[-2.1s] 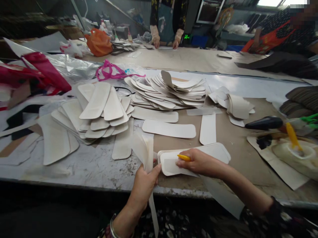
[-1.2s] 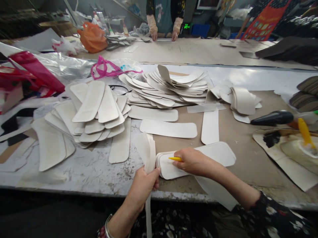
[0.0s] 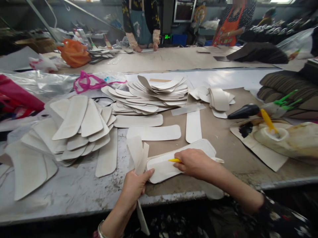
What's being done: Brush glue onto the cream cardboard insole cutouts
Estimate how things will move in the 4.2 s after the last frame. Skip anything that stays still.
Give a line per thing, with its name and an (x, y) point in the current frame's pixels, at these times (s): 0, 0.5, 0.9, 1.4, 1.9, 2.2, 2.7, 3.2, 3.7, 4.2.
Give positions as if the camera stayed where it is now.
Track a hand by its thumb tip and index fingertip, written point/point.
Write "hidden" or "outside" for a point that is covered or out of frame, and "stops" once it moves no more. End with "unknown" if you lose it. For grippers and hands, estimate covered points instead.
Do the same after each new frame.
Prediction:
yellow-handled glue brush: (179, 161) (211, 150) (207, 150) (206, 149) (220, 149) (222, 147) (227, 165) (218, 180) (192, 156) (204, 155)
bunch of thin cream strips: (139, 162) (139, 164) (140, 163) (142, 162) (142, 162) (139, 162) (126, 172) (117, 178) (74, 186) hidden
cream cardboard insole cutout: (181, 162) (181, 162) (181, 162) (181, 162) (181, 162) (182, 163) (179, 167) (176, 174) (147, 163) (93, 117)
thin translucent cream strip: (191, 171) (175, 161) (170, 163) (169, 164) (173, 163) (178, 162) (182, 162) (179, 169) (148, 160) (93, 116)
left hand: (154, 167)/(148, 176) (155, 169)/(146, 185) (156, 168)/(148, 185) (157, 169)/(149, 186) (156, 169)/(150, 187) (155, 170)/(148, 180) (142, 175)/(136, 189) (128, 183)/(119, 203) (99, 185)/(98, 185) unknown
right hand: (177, 164)/(180, 164) (203, 148)/(206, 150) (200, 148)/(204, 149) (200, 149)/(204, 149) (216, 147)/(213, 148) (208, 147)/(214, 153) (211, 151)/(215, 155) (209, 156)/(206, 153) (185, 134)/(186, 145) (207, 132)/(194, 143)

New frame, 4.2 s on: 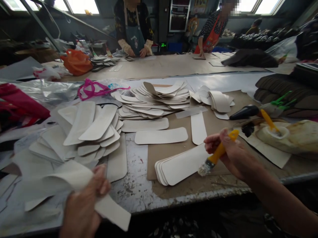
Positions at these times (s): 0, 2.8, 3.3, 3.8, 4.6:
yellow-handled glue brush: (218, 153) hidden (194, 168) (206, 163) (229, 170)

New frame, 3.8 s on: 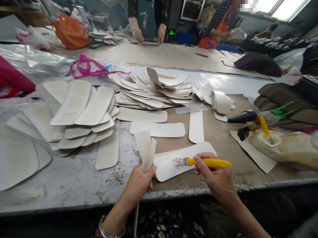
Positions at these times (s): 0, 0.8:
yellow-handled glue brush: (201, 162) (223, 170)
left hand: (156, 166)/(152, 180) (159, 165)/(151, 186)
right hand: (196, 158)/(196, 159) (218, 165)/(213, 162)

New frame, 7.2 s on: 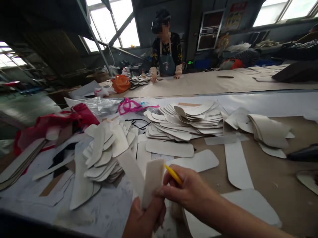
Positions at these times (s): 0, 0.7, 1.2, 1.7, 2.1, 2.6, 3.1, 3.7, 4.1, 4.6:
yellow-handled glue brush: (175, 177) outside outside outside outside (205, 208) (202, 207) (261, 218) (269, 203) (262, 201)
bunch of thin cream strips: (149, 185) outside outside (153, 236) (170, 213) (171, 204) (171, 203) (175, 204) stops
thin translucent cream strip: hidden outside outside outside outside (235, 228) (235, 228) (232, 223) (222, 217) (218, 218)
left hand: (162, 194)/(161, 220) outside outside (173, 237)/outside (194, 227)/(185, 216) (192, 224)/(190, 232) (192, 220)/(189, 236) (195, 219)/outside (197, 221)/outside (196, 221)/outside
right hand: (157, 190)/(165, 190) outside outside outside/(295, 224) outside (198, 213)/(207, 222) (197, 212)/(202, 216) (248, 221)/(256, 225) (258, 202)/(267, 209) (253, 200)/(260, 204)

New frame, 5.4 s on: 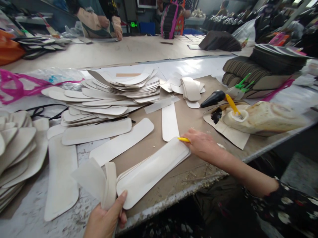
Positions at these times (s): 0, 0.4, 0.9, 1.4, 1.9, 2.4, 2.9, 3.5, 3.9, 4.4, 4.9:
yellow-handled glue brush: (188, 140) (188, 138) (189, 141) (189, 142) (198, 156) (199, 171) (184, 183) (187, 158) (185, 149) (167, 171) (160, 171)
bunch of thin cream strips: (104, 187) (99, 192) (88, 201) (87, 205) (74, 204) (66, 215) (46, 234) (58, 212) (119, 164) (143, 155) (145, 155)
cream cardboard insole cutout: (153, 172) (153, 168) (147, 172) (146, 176) (146, 180) (140, 192) (123, 209) (141, 177) (151, 168) (153, 161) (153, 161)
thin translucent cream strip: (153, 171) (152, 168) (146, 172) (146, 176) (145, 181) (139, 193) (122, 210) (141, 178) (151, 167) (154, 160) (154, 160)
left hand: (128, 190)/(121, 220) (123, 192)/(119, 200) (116, 196)/(111, 196) (115, 201)/(112, 203) (99, 202)/(101, 204) (93, 212)/(101, 208) (71, 235)/outside (83, 209)/(84, 214) (127, 182)/(123, 192) (141, 174)/(142, 177) (142, 175)/(144, 173)
right hand: (183, 139)/(184, 142) (180, 138)/(179, 137) (180, 140)/(176, 133) (180, 142)/(179, 142) (177, 150)/(186, 152) (176, 163)/(184, 164) (164, 169)/(167, 163) (166, 153)/(177, 157) (177, 148)/(175, 144) (156, 171)/(156, 172) (151, 168)/(151, 170)

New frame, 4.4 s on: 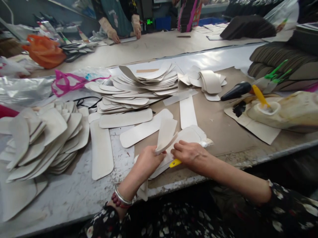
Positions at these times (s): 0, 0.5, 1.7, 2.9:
yellow-handled glue brush: (186, 155) (180, 155) (186, 161) (213, 160)
bunch of thin cream strips: (165, 139) (167, 139) (168, 137) (178, 147)
left hand: (163, 155)/(164, 157) (164, 155)/(166, 155) (162, 153)/(163, 154) (161, 164)/(167, 162)
right hand: (176, 154)/(176, 155) (172, 151)/(171, 153) (180, 158)/(174, 157) (213, 160)/(203, 156)

